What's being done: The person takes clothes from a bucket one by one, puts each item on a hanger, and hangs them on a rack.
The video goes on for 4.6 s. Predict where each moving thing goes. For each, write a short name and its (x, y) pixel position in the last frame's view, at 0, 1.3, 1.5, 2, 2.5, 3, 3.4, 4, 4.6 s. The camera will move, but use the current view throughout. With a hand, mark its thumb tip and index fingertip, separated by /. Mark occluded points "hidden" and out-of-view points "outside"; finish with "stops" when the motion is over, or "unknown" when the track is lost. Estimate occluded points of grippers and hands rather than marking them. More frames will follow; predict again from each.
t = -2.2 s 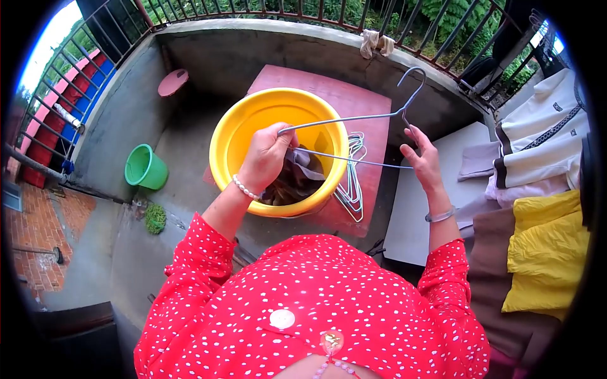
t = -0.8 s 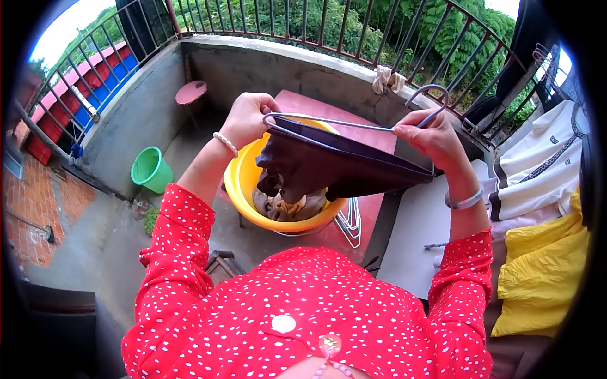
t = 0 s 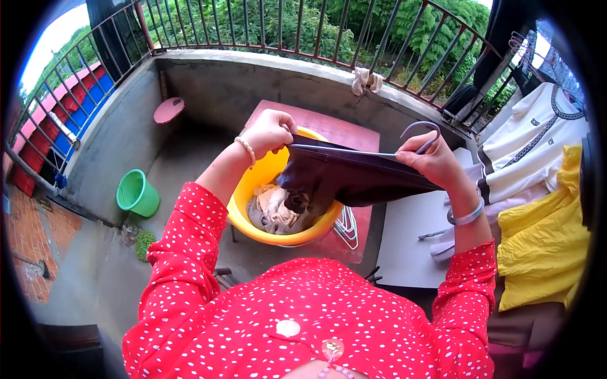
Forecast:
blue-grey wire hanger: (375, 155) (488, 229) (499, 247) (501, 270) (505, 276) (543, 274) hidden hidden hidden
dark navy underwear: (346, 178) (406, 218) (423, 240) (428, 272) (430, 284) (461, 274) (535, 295) (553, 231) (570, 238)
left hand: (289, 137)/(294, 134) (421, 195)/(433, 192) (444, 216)/(451, 213) (469, 237)/(468, 237) (485, 253)/(484, 248) (526, 232)/(519, 234) (487, 277)/(493, 273) (469, 276)/(474, 274) (439, 262)/(445, 260)
right hand: (400, 157)/(401, 161) (511, 238)/(505, 243) (520, 258)/(515, 262) (515, 274)/(512, 278) (516, 278)/(512, 282) (532, 334)/(530, 330) unknown

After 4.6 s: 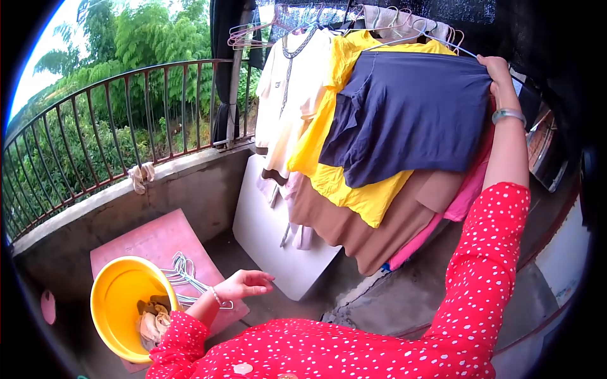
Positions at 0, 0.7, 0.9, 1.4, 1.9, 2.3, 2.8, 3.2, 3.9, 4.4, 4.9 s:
blue-grey wire hanger: (422, 41) (410, 53) (384, 68) stops
dark navy underwear: (410, 114) (406, 130) (381, 144) stops
pale pink bra: (154, 325) (154, 325) (154, 325) (154, 325) (156, 320) (130, 309) (132, 279) (131, 293) (144, 316) (182, 307) (206, 302)
left hand: (265, 290)/(274, 279) (255, 300)/(264, 289) (249, 309)/(256, 298) (138, 303)/(138, 295) (159, 331)/(164, 316) (125, 294)/(126, 294) (108, 270)/(107, 264) (99, 290)/(98, 267) (157, 295)/(124, 270) (140, 279)/(164, 278) (162, 278)/(180, 272)
right hand: (475, 53)/(475, 57) (467, 65)/(471, 71) (453, 90)/(450, 84) (256, 324)/(252, 322) (254, 322)/(244, 317) (241, 313)/(231, 307) (149, 290)/(146, 274) (175, 245)/(166, 246) (130, 263)/(122, 266) (228, 259)/(227, 233) (232, 265)/(217, 265)

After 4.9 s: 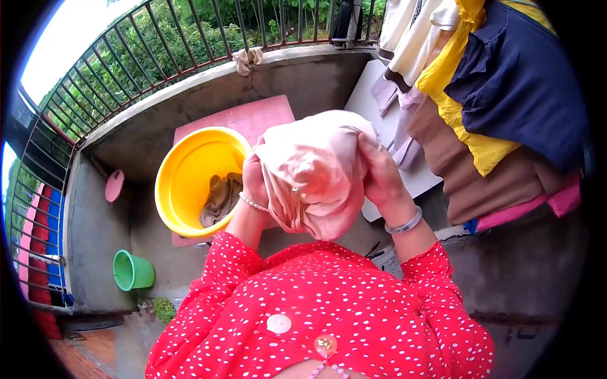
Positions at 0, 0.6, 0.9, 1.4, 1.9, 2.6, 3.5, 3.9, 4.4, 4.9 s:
pale pink bra: (313, 172) (333, 183) (327, 181) (322, 188) (330, 195) (328, 200) (334, 202) (329, 203) (321, 196) (314, 194)
left hand: (264, 137)/(290, 133) (305, 172)/(321, 168) (272, 169)/(292, 162) (310, 177)/(308, 166) (295, 164)/(318, 163) (312, 186)/(318, 177) (309, 210)/(328, 192) (303, 219)/(317, 190) (281, 197)/(277, 187) (243, 184)/(239, 173)
right hand: (364, 132)/(342, 131) (357, 149)/(340, 143) (382, 147)/(366, 148) (344, 171)/(339, 161) (357, 155)/(346, 156) (330, 170)/(321, 179) (353, 153)/(344, 165) (365, 157)/(340, 161) (391, 147)/(382, 160) (393, 139)/(396, 148)

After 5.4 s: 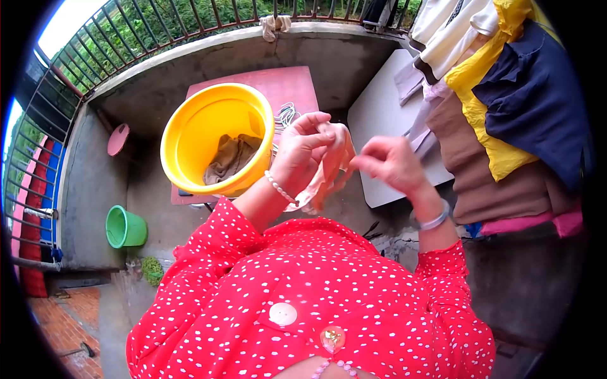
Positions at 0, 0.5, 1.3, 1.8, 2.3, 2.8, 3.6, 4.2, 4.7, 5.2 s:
pale pink bra: (330, 166) (309, 161) (319, 147) (302, 179) (276, 191) (284, 189) (289, 187) stops
bunch of wire hangers: (285, 119) (285, 119) (285, 119) (285, 119) (285, 119) (299, 125) (296, 131) (293, 132) (293, 82) (299, 124)
left hand: (332, 133)/(329, 117) (282, 151)/(276, 142) (244, 135)/(249, 130) (253, 165)/(251, 162) (255, 191)/(254, 189) (258, 190)/(256, 190) stops
right hand: (355, 160)/(364, 155) (340, 156)/(334, 157) (416, 127)/(404, 115) (361, 174)/(357, 178) (317, 169)/(320, 163) (316, 165)/(315, 165) (304, 165)/(307, 164) (303, 166)/(307, 165) (301, 120)/(304, 118) (292, 160)/(294, 161)

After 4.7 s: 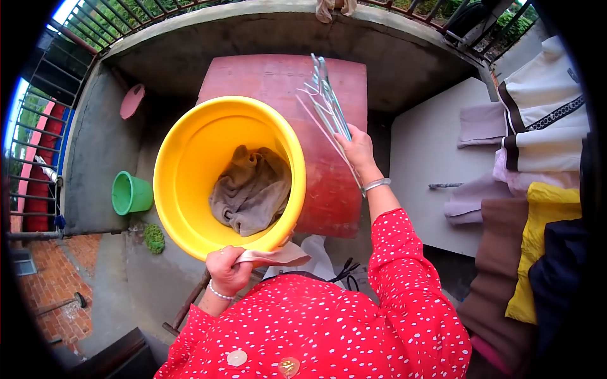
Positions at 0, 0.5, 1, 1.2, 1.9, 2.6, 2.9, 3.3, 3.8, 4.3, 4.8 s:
pale pink bra: (284, 253) (286, 253) (283, 258) (282, 263) (295, 251) (283, 261) (276, 267) (273, 267) (296, 267) (305, 233) (356, 268)
bunch of wire hangers: (327, 109) (330, 149) (335, 150) (337, 156) (335, 145) (334, 151) (326, 172) stops
light blue wire hanger: hidden hidden hidden hidden hidden (343, 156) (355, 184) (386, 238) (432, 251) (381, 225) (391, 285)
right hand: (336, 136)/(341, 133) (316, 170)/(318, 170) (333, 168)/(334, 169) (349, 175)/(347, 176) (312, 169)/(313, 169) (328, 168)/(328, 162) (358, 178)/(355, 172) (399, 229)/(396, 224) (457, 256)/(458, 243) (419, 263)/(409, 252) (414, 303)/(415, 298)

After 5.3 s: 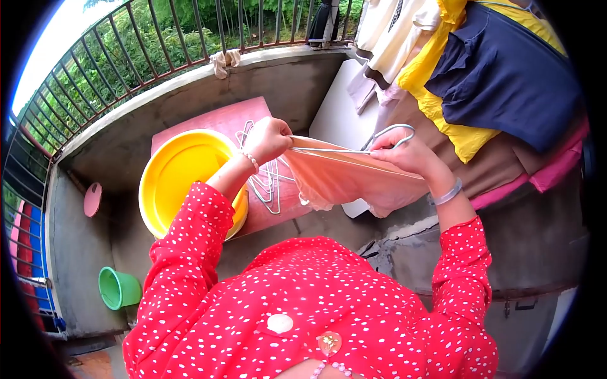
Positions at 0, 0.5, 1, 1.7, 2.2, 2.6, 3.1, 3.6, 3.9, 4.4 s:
pale pink bra: (349, 178) (379, 188) (399, 173) (501, 51) (488, 40) (469, 72) (429, 62) stops
light blue wire hanger: (356, 152) (377, 152) (414, 108) (517, 17) (509, 5) (489, 30) (472, 23) (472, 23) hidden hidden
grey-brown towel: (232, 194) (232, 194) (232, 194) (232, 194) (232, 194) (232, 194) (232, 194) (208, 202) (180, 173) (172, 134)
left hand: (289, 139)/(289, 139) (336, 148)/(336, 144) (334, 95)/(334, 91) (341, 134)/(343, 121) (339, 141)/(340, 136) (304, 163)/(306, 158) (181, 185)/(180, 183) (220, 230)/(218, 221) (175, 151)/(183, 149) (151, 127)/(164, 111)
right hand: (373, 155)/(375, 154) (392, 156)/(388, 148) (480, 188)/(472, 186) (553, 67)/(548, 72) (542, 39)/(539, 39) (530, 105)/(528, 106) (366, 210)/(365, 200) (332, 201)/(328, 193) (311, 190)/(306, 182) (214, 146)/(203, 128)

